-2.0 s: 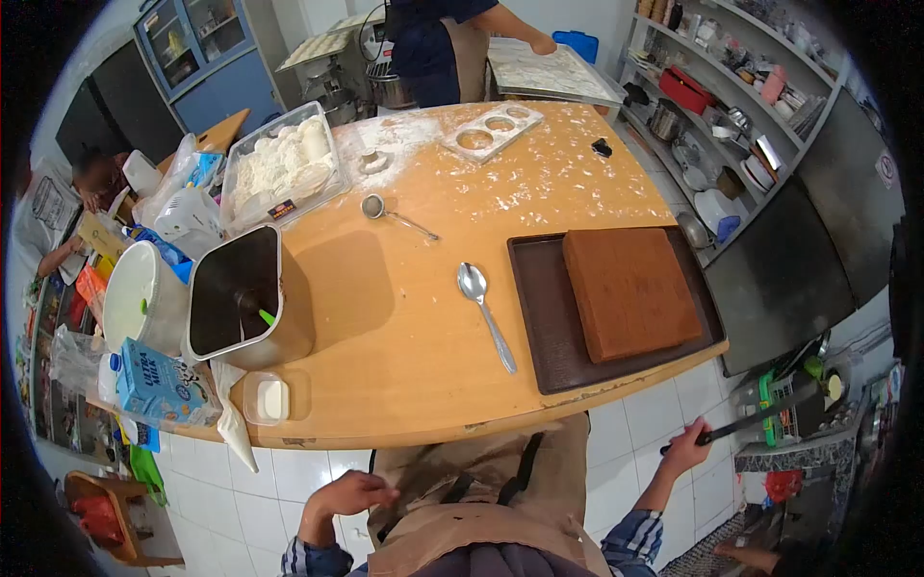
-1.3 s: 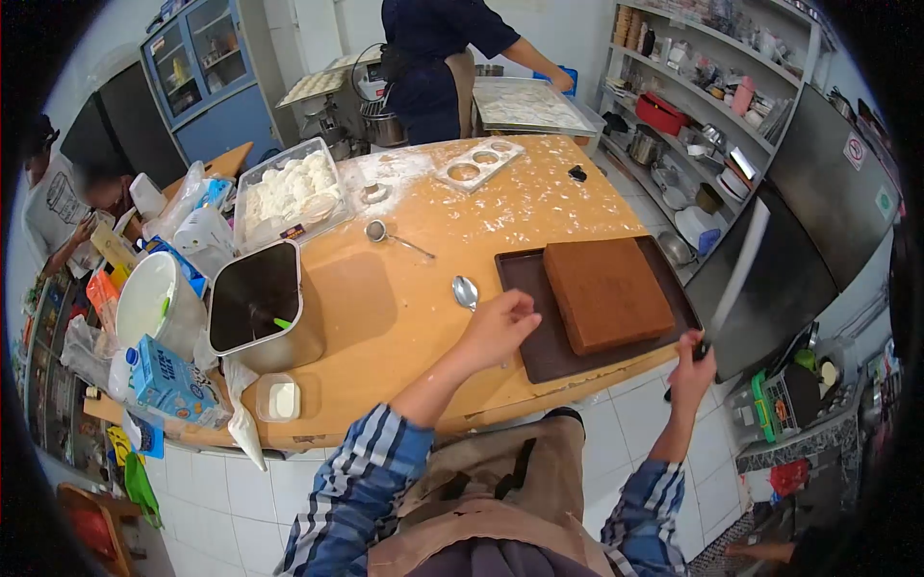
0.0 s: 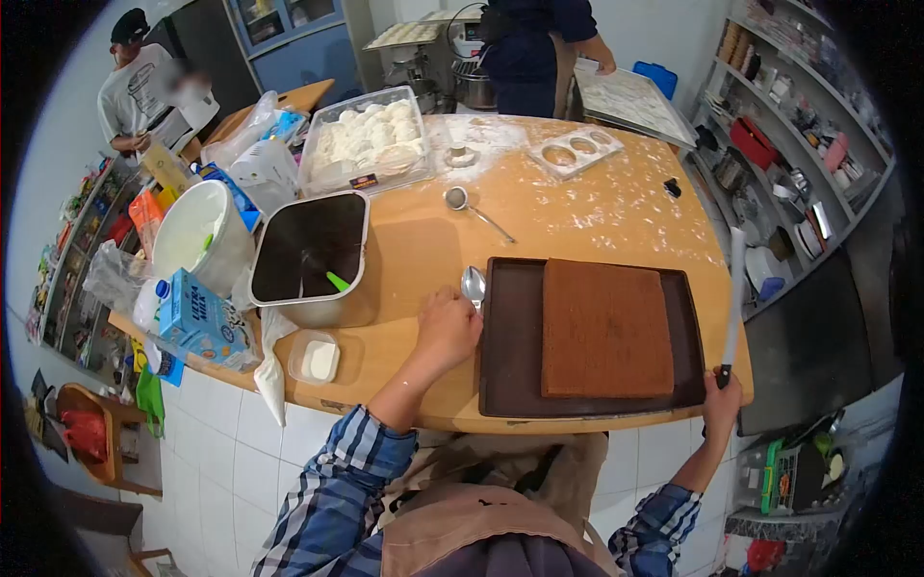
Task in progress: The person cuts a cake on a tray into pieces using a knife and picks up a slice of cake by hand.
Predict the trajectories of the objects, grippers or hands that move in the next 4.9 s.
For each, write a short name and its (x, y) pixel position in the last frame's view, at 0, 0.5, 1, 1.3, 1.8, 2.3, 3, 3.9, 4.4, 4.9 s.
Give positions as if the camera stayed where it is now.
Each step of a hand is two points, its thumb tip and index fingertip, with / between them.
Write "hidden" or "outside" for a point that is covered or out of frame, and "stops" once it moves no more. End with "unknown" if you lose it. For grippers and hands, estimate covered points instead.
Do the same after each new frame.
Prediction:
long knife with black handle: (732, 325) (754, 343) (681, 366) (670, 361) (712, 365) (705, 365) (627, 371) (686, 378) (597, 367) (604, 366)
metal spoon: (472, 303) (434, 288) (409, 288) stops
left hand: (480, 321)/(471, 321) (435, 291)/(426, 287) (525, 304)/(520, 291) (559, 254)/(552, 251) (556, 236)/(558, 252) (542, 235)/(556, 253) (544, 242)/(553, 255) (518, 239)/(524, 243) (507, 223)/(517, 240) (510, 218)/(532, 237)
right hand: (708, 373)/(714, 374) (713, 394)/(719, 392) (632, 441)/(649, 411) (626, 425)/(642, 407) (672, 410)/(680, 404) (670, 405)/(681, 396) (590, 455)/(610, 424) (616, 452)/(648, 410) (580, 434)/(592, 401) (586, 430)/(602, 400)

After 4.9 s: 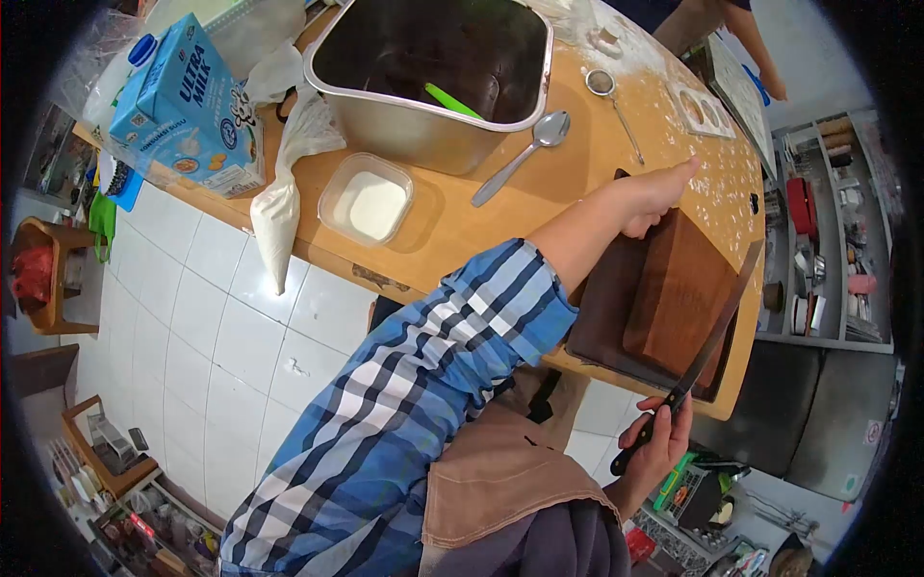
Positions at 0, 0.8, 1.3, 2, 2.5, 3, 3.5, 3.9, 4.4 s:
long knife with black handle: (705, 353) (698, 347) (673, 331) (672, 322) (693, 331) stops
left hand: (697, 160)/(676, 179) (688, 337)/(648, 272) (661, 337)/(641, 271) (653, 343)/(657, 279) (637, 338)/(653, 275) stops
right hand: (668, 407)/(683, 381) (664, 399)/(679, 372) (652, 388)/(657, 365) (635, 399)/(662, 362) (652, 410)/(685, 379) stops

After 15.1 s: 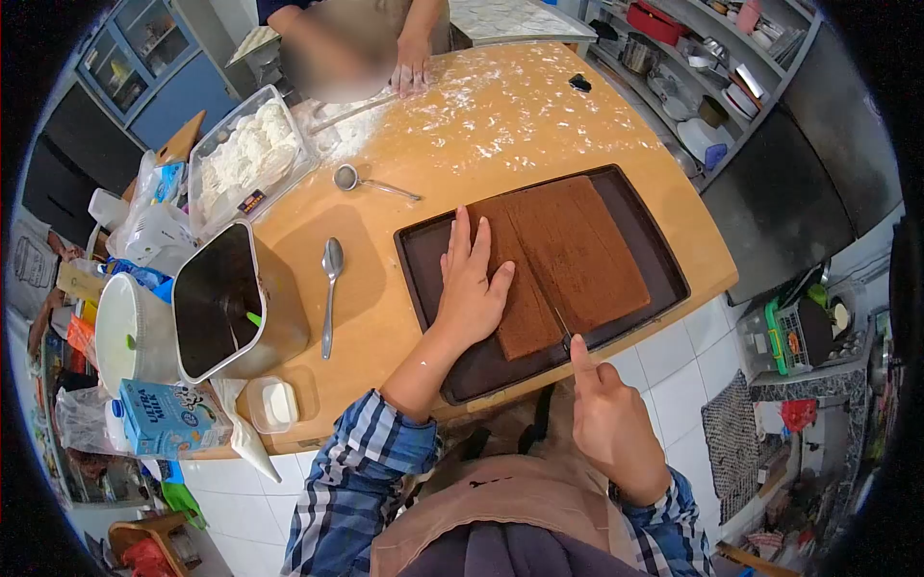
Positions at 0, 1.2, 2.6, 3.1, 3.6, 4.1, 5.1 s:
long knife with black handle: (547, 300) (553, 309) (559, 327) (557, 328) (559, 340) (566, 363) (603, 423)
right hand: (582, 395)/(581, 339) (584, 398)/(580, 341) (592, 428)/(593, 363) (581, 421)/(581, 363) (583, 431)/(584, 376) (593, 451)/(594, 400) (646, 523)/(647, 473)

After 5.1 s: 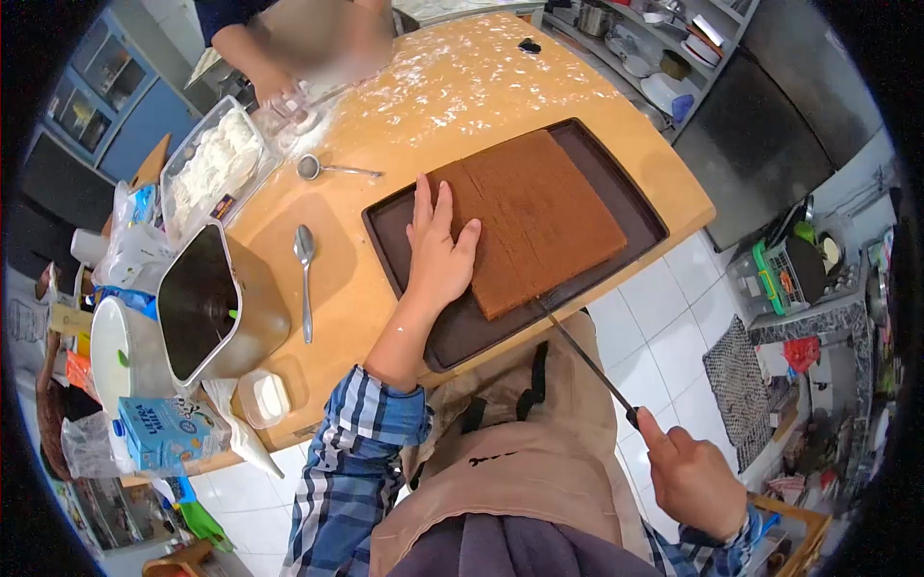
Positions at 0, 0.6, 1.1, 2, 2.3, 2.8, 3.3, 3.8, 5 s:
long knife with black handle: (592, 366) (672, 380) (590, 220) (560, 221) (559, 220) (562, 222) (563, 217) (588, 222) (581, 216)
right hand: (656, 468)/(647, 413) (754, 465)/(737, 413) (624, 337)/(630, 281) (598, 311)/(593, 259) (598, 310)/(595, 257) (598, 313)/(594, 260) (599, 315)/(599, 261) (621, 327)/(626, 271) (617, 321)/(621, 271)

